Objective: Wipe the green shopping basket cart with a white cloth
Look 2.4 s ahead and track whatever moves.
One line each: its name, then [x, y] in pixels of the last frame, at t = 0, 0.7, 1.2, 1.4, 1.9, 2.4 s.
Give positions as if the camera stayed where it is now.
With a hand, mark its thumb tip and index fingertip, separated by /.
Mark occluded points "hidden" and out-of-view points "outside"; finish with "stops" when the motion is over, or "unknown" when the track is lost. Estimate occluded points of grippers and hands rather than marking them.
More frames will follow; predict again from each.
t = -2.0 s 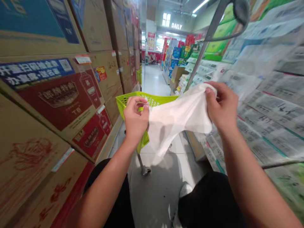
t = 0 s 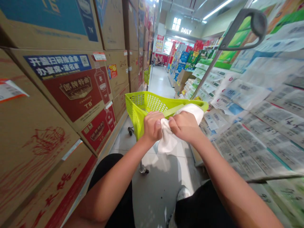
green shopping basket cart: [159, 114] [157, 113] [157, 115] [159, 116] [156, 121] [166, 121]
white cloth: [177, 127] [174, 130] [188, 124] [196, 115] [184, 122] [180, 118]
left hand: [162, 120]/[160, 127] [164, 123]/[159, 129] [161, 124]/[158, 131] [157, 124]/[154, 130] [137, 109]/[144, 108] [166, 118]/[165, 102]
right hand: [167, 119]/[172, 128] [165, 121]/[171, 130] [180, 111]/[179, 116] [195, 103]/[196, 115] [193, 116]/[194, 120] [187, 119]/[189, 125]

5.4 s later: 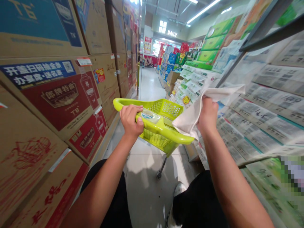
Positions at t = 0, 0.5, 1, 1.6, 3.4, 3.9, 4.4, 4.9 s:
green shopping basket cart: [158, 125] [161, 125] [161, 124] [162, 125] [169, 140] [178, 130] [174, 129] [167, 125]
white cloth: [197, 113] [200, 105] [202, 97] [204, 99] [193, 123] [165, 148] [186, 141] [180, 138]
left hand: [142, 117]/[144, 113] [143, 117]/[145, 113] [144, 117]/[145, 113] [143, 118]/[145, 113] [158, 121]/[152, 108] [161, 116]/[151, 119] [152, 108]/[144, 111] [162, 124]/[157, 123]

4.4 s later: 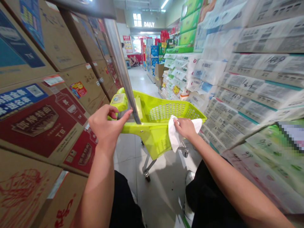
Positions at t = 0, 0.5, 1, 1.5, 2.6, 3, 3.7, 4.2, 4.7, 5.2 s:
green shopping basket cart: [158, 125] [155, 122] [154, 122] [154, 123] [153, 122] [154, 121] [147, 121] stops
white cloth: [180, 132] [174, 131] [178, 130] [174, 125] [172, 131] [166, 132] [175, 130] [166, 131] [175, 128] [164, 129]
left hand: [128, 111]/[120, 116] [149, 122]/[144, 123] [147, 123]/[142, 122] [152, 125]/[146, 125] [151, 125]/[144, 124] [149, 126]/[144, 126] [142, 124]/[134, 124] [149, 127]/[146, 124] [142, 126]/[141, 117] [147, 127]/[142, 115]
right hand: [175, 120]/[177, 126] [169, 121]/[173, 125] [169, 121]/[166, 119] [170, 106]/[167, 104] [171, 125]/[171, 120] [159, 123]/[163, 127] [175, 121]/[178, 126] [150, 124]/[153, 128] [172, 120]/[175, 123] [148, 129]/[152, 126]

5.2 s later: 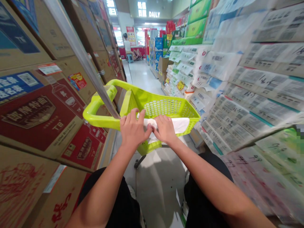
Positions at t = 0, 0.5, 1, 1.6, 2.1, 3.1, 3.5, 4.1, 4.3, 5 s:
white cloth: [167, 127] [176, 127] [165, 127] [167, 127] [164, 130] [178, 129] [169, 130] [177, 129] [172, 129] [177, 129]
left hand: [149, 124]/[144, 110] [145, 119]/[142, 123] [150, 121]/[145, 114] [146, 119]/[145, 120] [145, 115]/[144, 116] [148, 118]/[145, 113] [151, 122]/[148, 118] [142, 115]/[141, 116] [153, 121]/[150, 116] [142, 116]/[140, 117]
right hand: [150, 126]/[154, 123] [168, 122]/[171, 123] [160, 113]/[159, 118] [183, 118]/[184, 124] [182, 115]/[182, 117] [168, 120]/[172, 124] [153, 122]/[157, 126] [168, 121]/[171, 126] [151, 122]/[153, 126] [171, 121]/[174, 125]

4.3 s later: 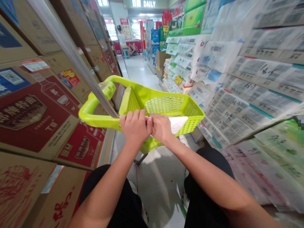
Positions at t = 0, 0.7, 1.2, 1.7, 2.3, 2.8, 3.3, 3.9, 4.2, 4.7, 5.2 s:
green shopping basket cart: [148, 114] [143, 113] [148, 114] [148, 114] [144, 114] [148, 115] [145, 114] [142, 115] [144, 114] [149, 114] [147, 114]
white cloth: [170, 125] [176, 125] [171, 125] [171, 124] [179, 123] [169, 126] [181, 122] [178, 124] [180, 123] [176, 123] [175, 125]
left hand: [150, 118]/[146, 113] [138, 112]/[136, 114] [146, 118]/[143, 117] [149, 117]/[145, 110] [137, 114]/[134, 107] [149, 120]/[145, 112] [142, 115]/[140, 111] [135, 115]/[133, 111] [144, 115]/[140, 111] [150, 118]/[146, 115] [150, 118]/[145, 117]
right hand: [148, 119]/[151, 122] [169, 116]/[172, 121] [163, 116]/[166, 122] [156, 116]/[160, 120] [173, 116]/[175, 121] [154, 118]/[157, 123] [169, 116]/[171, 122] [172, 114]/[174, 120] [170, 115]/[174, 121] [166, 113]/[171, 118] [154, 119]/[160, 118]

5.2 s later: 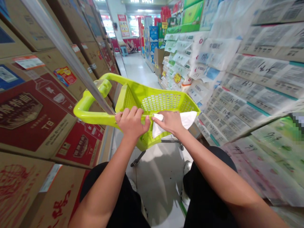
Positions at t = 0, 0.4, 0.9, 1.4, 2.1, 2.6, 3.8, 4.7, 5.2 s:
white cloth: [173, 123] [165, 123] [167, 122] [168, 123] [166, 124] [172, 122] [175, 124] [172, 124] [176, 125]
left hand: [148, 116]/[143, 115] [145, 117]/[141, 117] [146, 118]/[147, 111] [154, 122]/[155, 115] [140, 118]/[140, 116] [135, 115]/[133, 121] [138, 115]/[136, 120] [138, 117]/[136, 123] [141, 115]/[137, 123]
right hand: [152, 117]/[158, 116] [157, 114]/[162, 113] [161, 114]/[168, 119] [160, 114]/[168, 120] [164, 114]/[169, 118] [166, 113]/[171, 118] [164, 121]/[174, 120] [160, 124]/[169, 121] [169, 125]/[172, 122]

